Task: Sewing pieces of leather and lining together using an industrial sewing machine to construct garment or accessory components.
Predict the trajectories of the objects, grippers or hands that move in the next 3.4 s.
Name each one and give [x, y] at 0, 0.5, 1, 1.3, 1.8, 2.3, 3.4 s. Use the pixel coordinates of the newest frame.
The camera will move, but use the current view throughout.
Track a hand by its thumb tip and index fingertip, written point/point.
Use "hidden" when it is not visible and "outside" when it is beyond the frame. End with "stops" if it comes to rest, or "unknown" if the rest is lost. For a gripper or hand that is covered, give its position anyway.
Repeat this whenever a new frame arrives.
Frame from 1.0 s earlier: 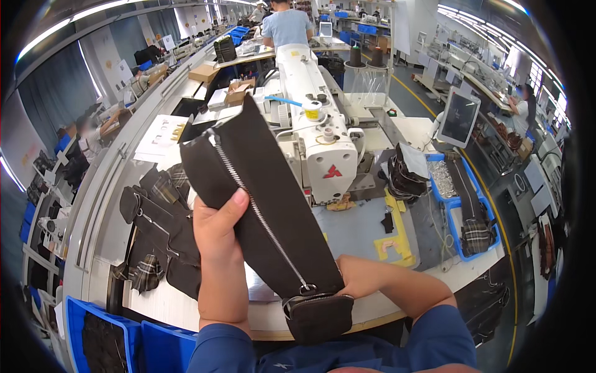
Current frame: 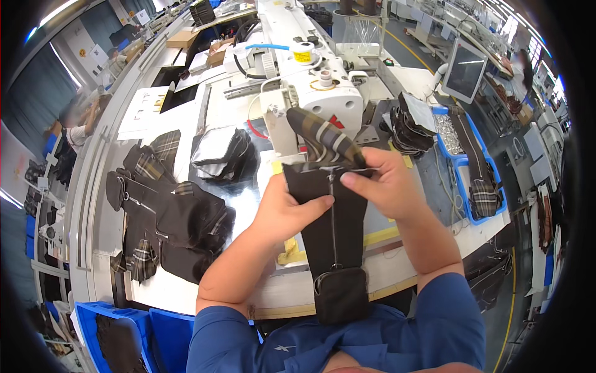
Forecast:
black zippered leather panel with pouch: [335, 238] [343, 242] [348, 225] [348, 243] [354, 251] [355, 249] [360, 252]
plaid fabric piece: [326, 140] [341, 179] [375, 155] [348, 187] [358, 194] [357, 183] [344, 191]
left hand: [332, 197]/[333, 180] [340, 215]/[342, 196] [348, 218]/[348, 199] [342, 219]/[341, 201] [343, 233]/[352, 220] [334, 234]/[349, 227] [334, 236]/[339, 245]
right hand: [345, 181]/[338, 168] [367, 181]/[354, 160] [364, 172]/[354, 158] [365, 210]/[349, 185] [355, 210]/[348, 178] [350, 211]/[340, 187] [343, 211]/[337, 181]

